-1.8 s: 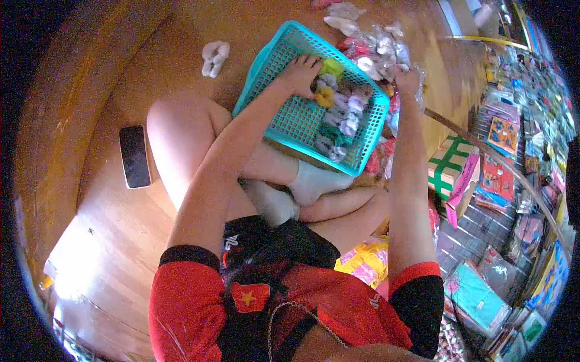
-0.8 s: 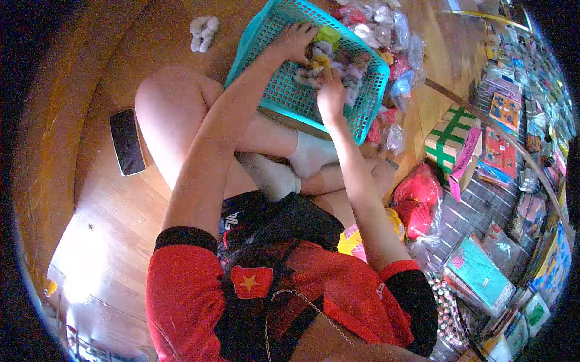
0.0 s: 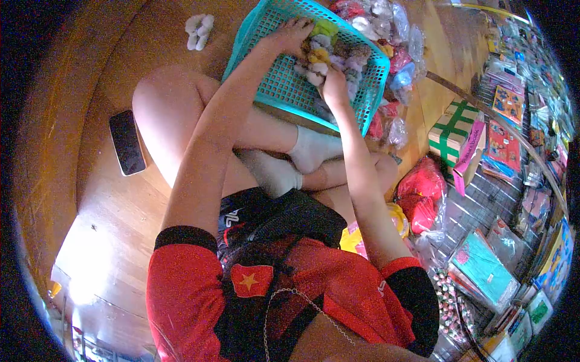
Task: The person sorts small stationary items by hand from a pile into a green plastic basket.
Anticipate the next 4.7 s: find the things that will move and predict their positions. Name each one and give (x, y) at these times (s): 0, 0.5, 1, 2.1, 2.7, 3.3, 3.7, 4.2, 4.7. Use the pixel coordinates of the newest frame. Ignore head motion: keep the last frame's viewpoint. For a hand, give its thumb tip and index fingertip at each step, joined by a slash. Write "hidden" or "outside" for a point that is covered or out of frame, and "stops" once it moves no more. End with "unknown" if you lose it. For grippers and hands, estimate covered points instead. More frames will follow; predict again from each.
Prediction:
white fluffy hair clip: (198, 32) (198, 32) (198, 32) (309, 92) (308, 84) (314, 87) stops
left hand: (300, 61)/(312, 22) (301, 63)/(312, 26) (304, 46)/(311, 25) (301, 60)/(312, 23) (301, 61)/(313, 24) (300, 77)/(310, 36) (295, 75)/(306, 35) (299, 76)/(307, 37) (296, 77)/(304, 39)
right hand: (312, 74)/(313, 63) (314, 77)/(315, 68) (246, 27)/(243, 3) (310, 103)/(321, 85) (320, 88)/(327, 74) (328, 82)/(328, 70) (327, 81)/(326, 76) (331, 83)/(328, 83) (333, 82)/(328, 83)

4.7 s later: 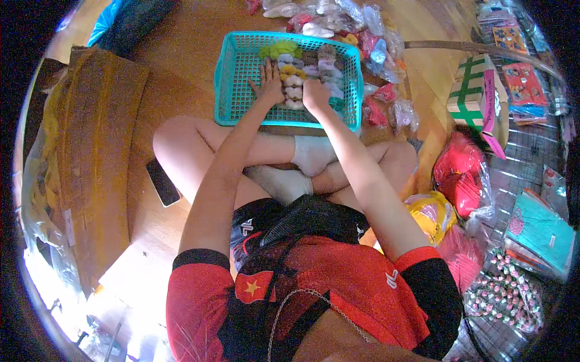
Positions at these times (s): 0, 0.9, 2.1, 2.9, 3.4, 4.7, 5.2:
mustard fluffy hair clip: (350, 39) (354, 36) (293, 114) (305, 114) stops
left hand: (281, 97)/(273, 64) (284, 97)/(274, 66) (282, 94)/(275, 65) (281, 108)/(276, 74) (292, 115)/(279, 77) (306, 80)/(295, 78) (317, 29)/(306, 24)
right hand: (306, 88)/(304, 90) (345, 41)/(358, 46) (298, 112)/(308, 103) (332, 103)/(335, 104) (359, 105)/(361, 105) (383, 109)/(376, 109) (376, 104)/(371, 106)

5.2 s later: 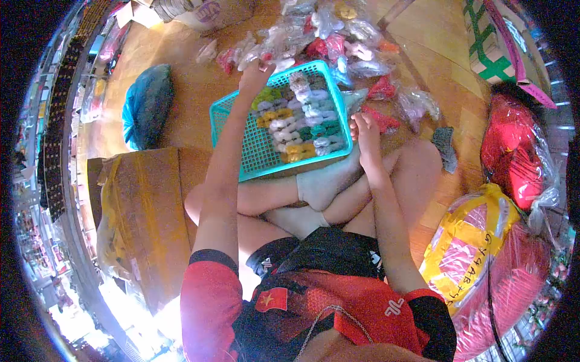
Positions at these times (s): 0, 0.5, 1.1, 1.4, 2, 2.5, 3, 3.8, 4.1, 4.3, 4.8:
pale pink fluffy hair clip: hidden hidden hidden (366, 61) (328, 68) (294, 155) (255, 154) (267, 159) stops
left hand: (272, 66)/(263, 66) (243, 66)/(235, 69) (354, 71)/(346, 41) (367, 71)/(372, 50) (308, 74)/(305, 65) (297, 172)/(287, 147) (249, 159)/(247, 146) (260, 163)/(257, 160) (260, 165)/(258, 161) (258, 164)/(259, 156) (257, 165)/(259, 154)
right hand: (356, 115)/(352, 118) (352, 114)/(348, 118) (340, 125)/(355, 113) (339, 135)/(352, 117) (349, 115)/(358, 107) (310, 153)/(306, 144) (308, 144)/(303, 140) (308, 145)/(303, 141) (309, 145)/(304, 143) (340, 122)/(335, 119) (390, 71)/(391, 69)

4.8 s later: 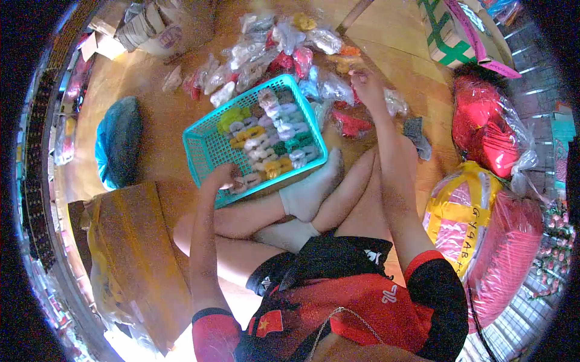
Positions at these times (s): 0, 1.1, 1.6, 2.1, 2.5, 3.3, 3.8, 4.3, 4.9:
orange hair clip: (350, 52) (351, 52) (349, 53) (350, 35) (238, 124) (239, 167) (235, 169) (238, 167) (240, 166)
left hand: (238, 187)/(238, 176) (349, 55)/(350, 49) (349, 55)/(348, 46) (341, 36)/(339, 33) (223, 125)/(224, 122) (243, 174)/(238, 168) (239, 176)/(236, 173) (238, 175)/(235, 168) (241, 175)/(236, 166)
right hand: (354, 75)/(355, 72) (360, 78)/(356, 77) (360, 76)/(356, 74) (358, 76)/(354, 74) (345, 84)/(341, 83) (295, 123)/(293, 120) (293, 124)/(289, 122) (290, 24)/(293, 21) (298, 8)/(314, 0)

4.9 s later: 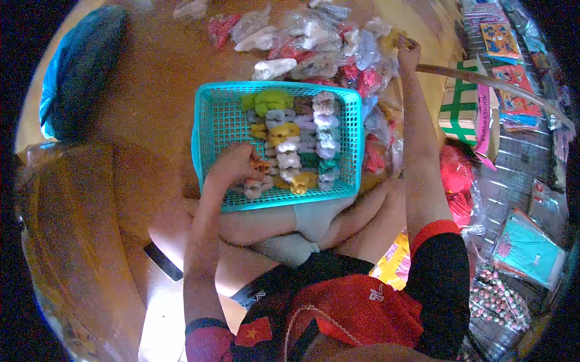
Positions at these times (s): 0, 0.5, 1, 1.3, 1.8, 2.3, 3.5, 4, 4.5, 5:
orange hair clip: (260, 166) (253, 177) (248, 179) stops
yellow fluffy hair clip: (391, 42) (344, 74) (236, 145) (230, 144) (250, 153) (249, 155) (249, 153) (243, 159) stops
bright white fluffy hair clip: (275, 68) (275, 68) (275, 68) (275, 68) (275, 68) (275, 68) (276, 66) (278, 51) (238, 123) (245, 117)
left hand: (261, 179)/(252, 162) (248, 180)/(250, 151) (233, 157)/(227, 148) (233, 164)/(232, 160) (230, 156)/(221, 135) (236, 159)/(234, 151) (244, 167)/(235, 150) (243, 165)/(241, 149) (245, 165)/(237, 154) (223, 134)/(228, 120)
right hand: (398, 36)/(411, 38) (357, 91)/(360, 70) (254, 152)/(251, 136) (237, 149)/(239, 136) (252, 134)/(248, 126) (244, 144)/(240, 134) (288, 65)/(286, 52) (289, 55)/(288, 47) (246, 129)/(246, 122) (246, 123)/(244, 117)

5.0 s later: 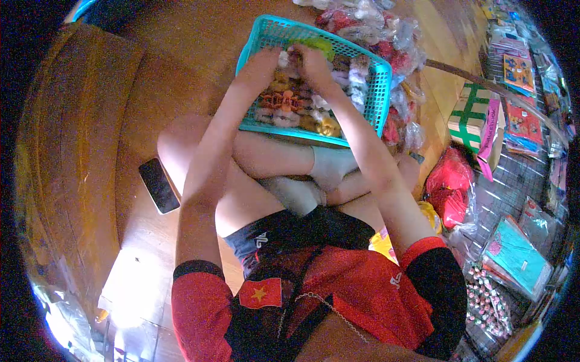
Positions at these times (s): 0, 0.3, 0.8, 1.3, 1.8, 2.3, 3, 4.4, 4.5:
cream fluffy hair clip: outside outside outside outside outside outside outside (284, 48) (284, 47)
left hand: (270, 58)/(278, 48) (273, 59)/(281, 47) (273, 75)/(278, 53) (274, 74)/(278, 52) (274, 60)/(274, 59) (275, 65)/(275, 62) (275, 64)/(273, 62) (267, 62)/(269, 55) (266, 60)/(267, 55)
right hand: (293, 56)/(292, 51) (291, 69)/(292, 56) (284, 74)/(288, 57) (284, 71)/(289, 58) (285, 62)/(288, 53) (322, 3)/outside outside (292, 38)/(291, 33) (292, 39)/(290, 35)

